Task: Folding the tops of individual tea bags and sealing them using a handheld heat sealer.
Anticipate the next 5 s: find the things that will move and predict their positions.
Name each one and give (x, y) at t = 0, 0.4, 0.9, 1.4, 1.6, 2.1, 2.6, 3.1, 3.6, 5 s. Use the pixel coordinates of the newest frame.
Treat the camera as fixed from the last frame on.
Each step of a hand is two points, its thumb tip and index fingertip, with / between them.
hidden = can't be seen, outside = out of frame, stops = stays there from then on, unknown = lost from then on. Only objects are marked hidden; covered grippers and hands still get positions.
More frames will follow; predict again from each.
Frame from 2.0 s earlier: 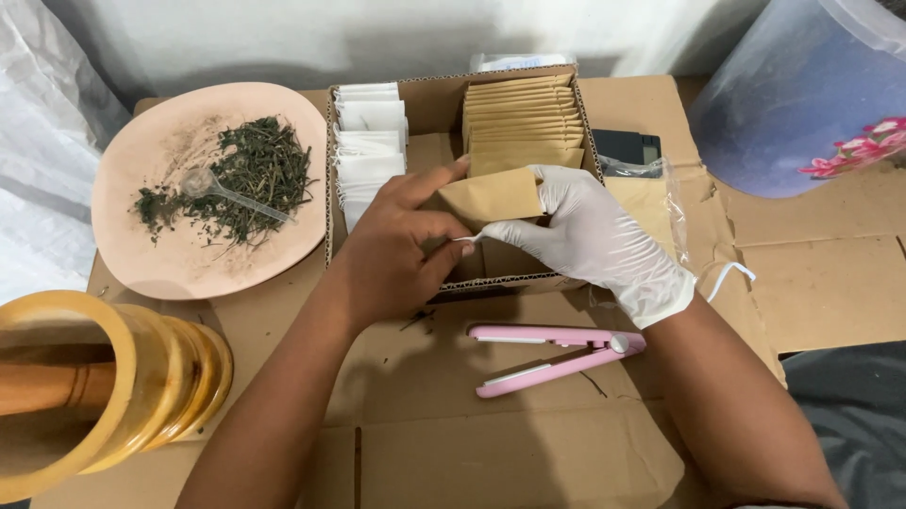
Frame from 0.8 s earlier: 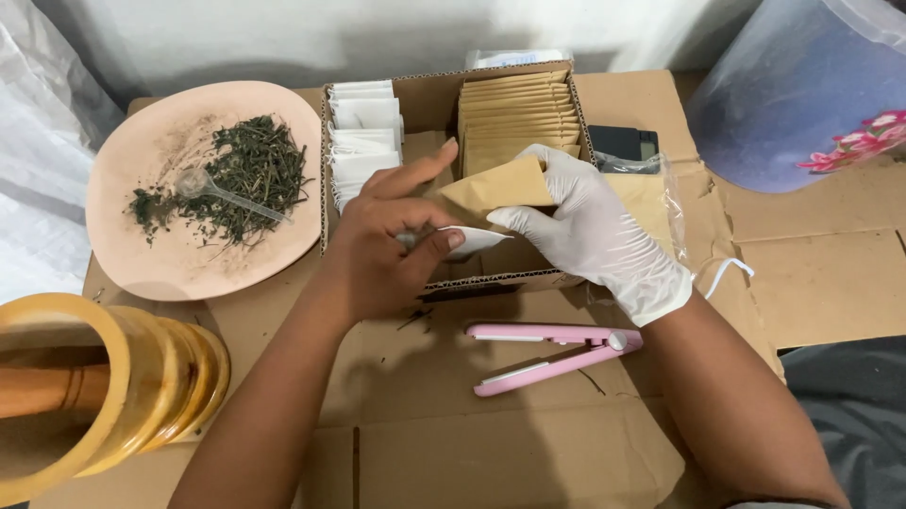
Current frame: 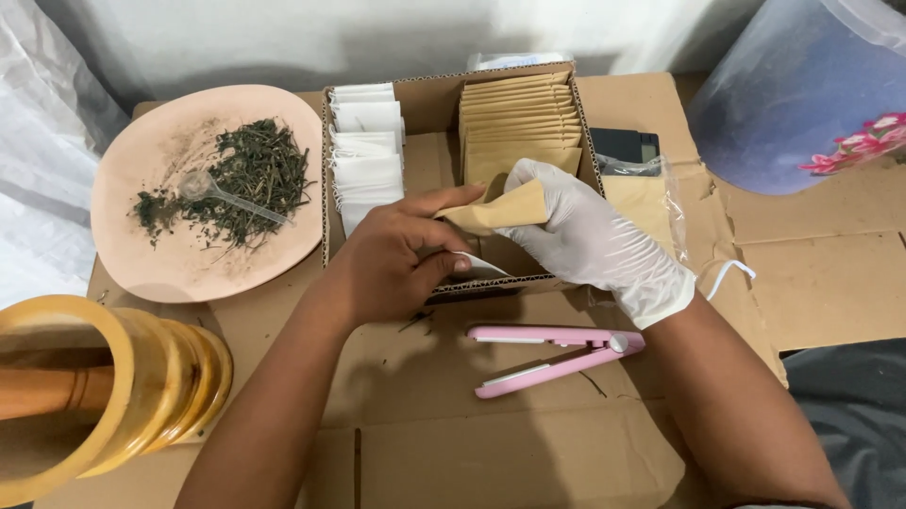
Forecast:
brown kraft paper pouch: (501, 211) (496, 195) (497, 201) (481, 191) (479, 191) (485, 204) (475, 196) (478, 199) (453, 181) (446, 185)
white filled tea bag: (480, 266) (475, 255) (487, 240) (491, 244) (485, 241) (493, 263) (468, 249) (480, 239) (447, 222) (451, 237)
left hand: (467, 254)/(477, 261) (458, 250)/(462, 251) (474, 240)/(473, 240) (479, 237)/(478, 235) (471, 237)/(468, 239) (474, 258)/(478, 260) (450, 238)/(450, 247) (442, 231)/(463, 241) (424, 203)/(432, 192) (435, 201)/(435, 212)
right hand: (500, 228)/(492, 225) (492, 216)/(489, 199) (498, 224)/(495, 209) (479, 213)/(490, 195) (489, 218)/(495, 181) (506, 190)/(488, 165) (503, 180)/(510, 137) (493, 186)/(494, 151) (492, 204)/(487, 147) (483, 206)/(482, 174)

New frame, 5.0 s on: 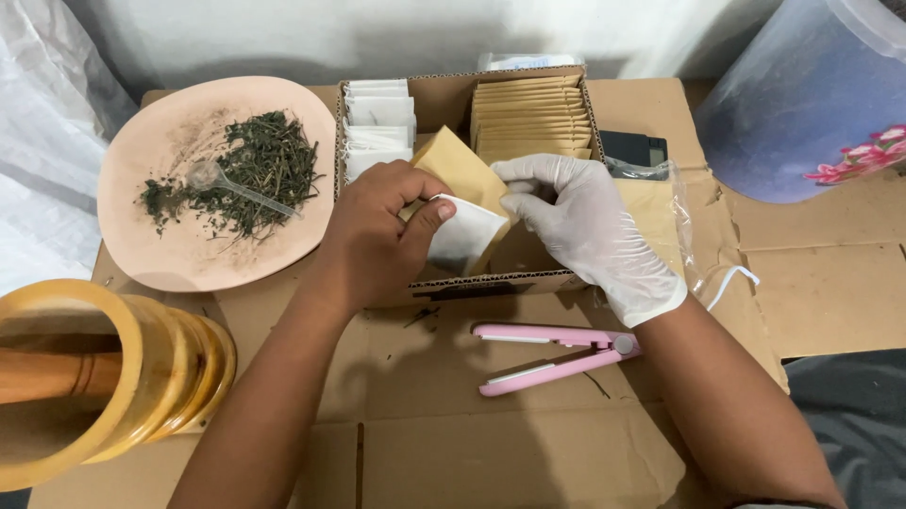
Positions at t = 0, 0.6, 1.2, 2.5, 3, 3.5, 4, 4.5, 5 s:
brown kraft paper pouch: (459, 181) (445, 160) (459, 210) (479, 222) (467, 222) (464, 214) (472, 220) (472, 227) (476, 228)
white filled tea bag: (462, 233) (461, 219) (531, 154) (490, 169) (496, 159) (506, 149) (509, 163) (498, 182) (501, 176)
left hand: (446, 197)/(446, 208) (440, 187)/(438, 197) (453, 196)/(450, 177) (475, 224)/(448, 225) (460, 215)/(438, 207) (452, 208)/(412, 171) (451, 208)/(426, 188) (442, 212)/(424, 191) (444, 214)/(422, 191)
right hand: (493, 204)/(493, 172) (482, 265)/(471, 233) (547, 160)/(554, 163) (504, 170)/(520, 166) (495, 177)/(505, 157) (491, 149)/(492, 142) (522, 164)/(519, 153) (507, 183)/(508, 135) (513, 185)/(518, 136)

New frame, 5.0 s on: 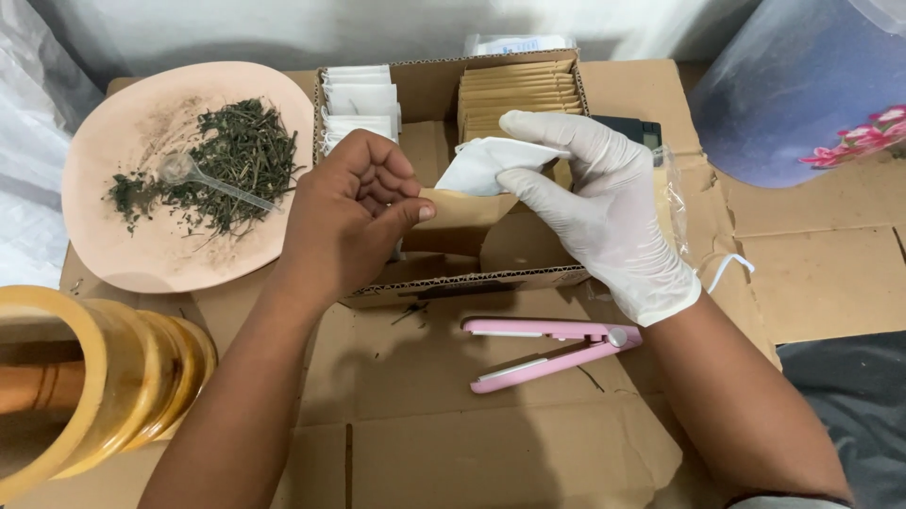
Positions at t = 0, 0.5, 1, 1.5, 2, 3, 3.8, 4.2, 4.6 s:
white filled tea bag: (490, 165) (490, 159) (483, 175) (476, 182) (481, 195) (475, 188) (481, 184) (482, 195) (480, 206)
right hand: (503, 175)/(508, 121) (510, 164)/(534, 96) (494, 182)/(503, 117) (502, 177)/(506, 114) (488, 189)/(486, 130) (501, 180)/(498, 125) (499, 186)/(497, 128) (497, 182)/(489, 141) (494, 196)/(485, 134)

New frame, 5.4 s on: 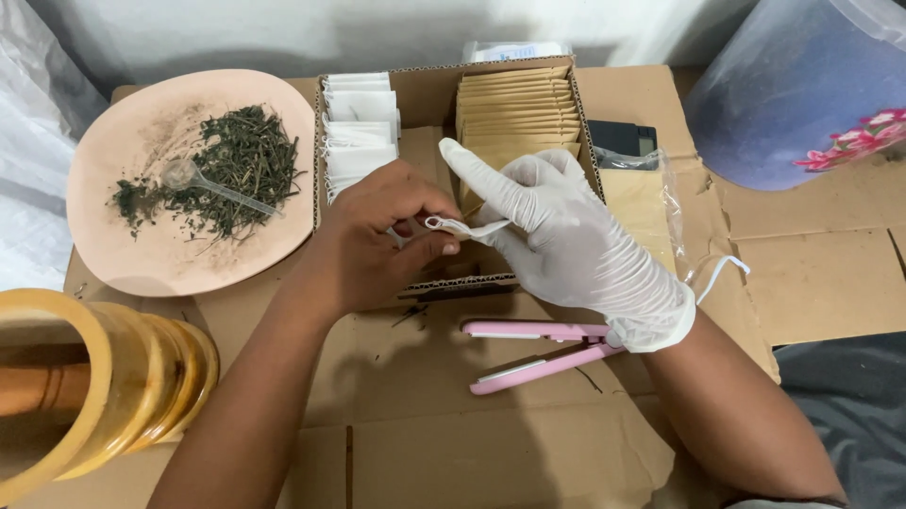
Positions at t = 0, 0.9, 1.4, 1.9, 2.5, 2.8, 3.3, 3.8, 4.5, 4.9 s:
brown kraft paper pouch: (471, 238) (473, 227) (482, 225) (480, 221) (470, 219) (466, 228) (471, 227) (479, 231) stops
white filled tea bag: (473, 230) (464, 214) (471, 211) (477, 206) (460, 195) (450, 200) (457, 209) (448, 223) hidden hidden
left hand: (458, 238)/(459, 228) (428, 220)/(435, 219) (440, 217)/(430, 225) (460, 225)/(451, 208) (444, 224)/(435, 201) (449, 230)/(433, 195) (458, 231)/(451, 220) (457, 239)/(449, 226) stops
right hand: (503, 222)/(455, 156) (478, 223)/(485, 114) (471, 250)/(442, 233) (474, 245)/(449, 227) (483, 220)/(466, 163) (482, 219)/(468, 191) (481, 232)/(460, 197) (474, 239)/(471, 227) (469, 239)/(453, 220) (471, 239)/(471, 201)

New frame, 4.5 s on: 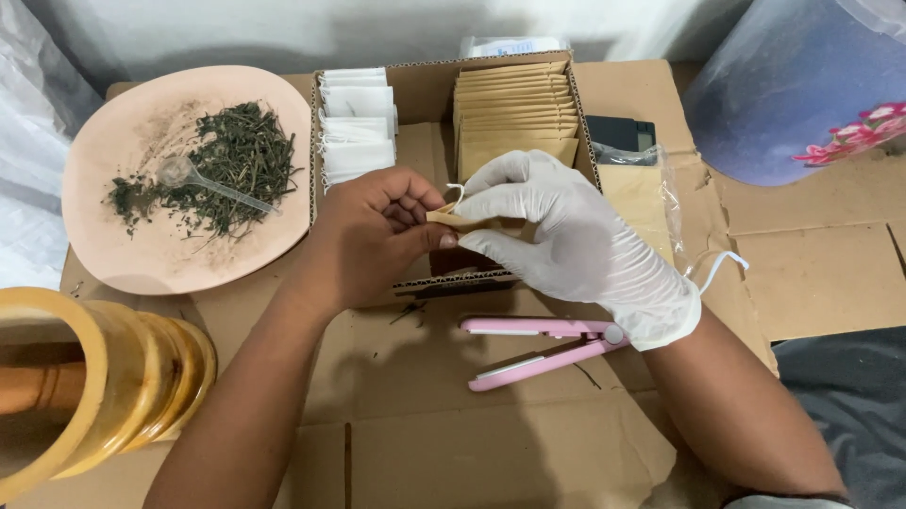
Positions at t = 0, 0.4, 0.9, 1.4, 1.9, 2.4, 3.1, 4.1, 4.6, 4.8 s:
left hand: (453, 237)/(445, 220) (458, 240)/(442, 218) (460, 235)/(423, 187) (462, 243)/(428, 207) (457, 236)/(443, 216) (456, 221)/(432, 236) (441, 208)/(424, 221) (456, 235)/(424, 238) (454, 230)/(419, 233) (442, 212)/(428, 218)
right hand: (465, 238)/(449, 218) (467, 237)/(467, 199) (473, 219)/(461, 201) (458, 240)/(432, 191) (471, 221)/(459, 170) (482, 210)/(473, 146) (484, 204)/(475, 159) (471, 250)/(451, 231) (480, 240)/(461, 222) (488, 211)/(471, 150)

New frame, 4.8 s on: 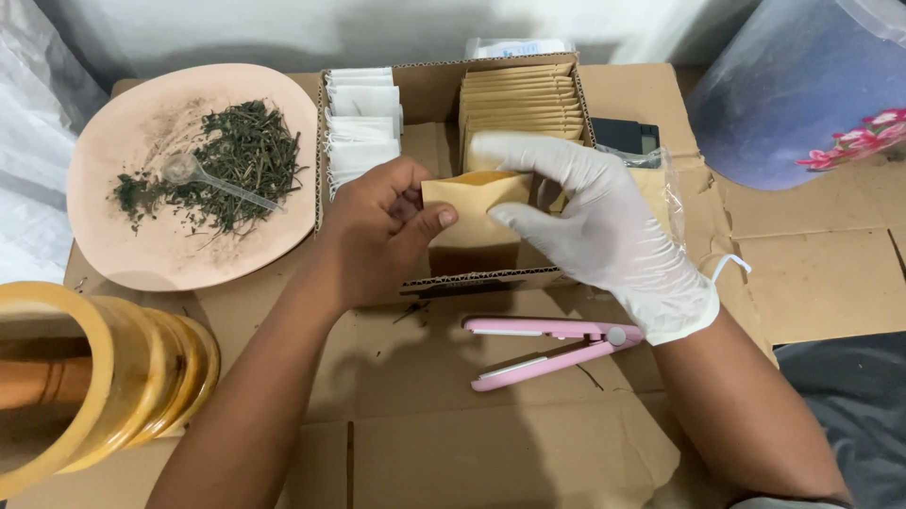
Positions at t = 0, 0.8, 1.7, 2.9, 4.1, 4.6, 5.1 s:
left hand: (448, 211)/(434, 217) (460, 217)/(453, 217) (449, 222)/(436, 218) (452, 232)/(424, 242) (446, 217)/(436, 221) (454, 216)/(419, 221) (446, 214)/(437, 217)
right hand: (495, 210)/(478, 150) (486, 218)/(485, 193) (489, 207)/(492, 185) (480, 231)/(488, 213) (501, 206)/(490, 131) (498, 207)/(494, 208) (508, 222)/(504, 208)

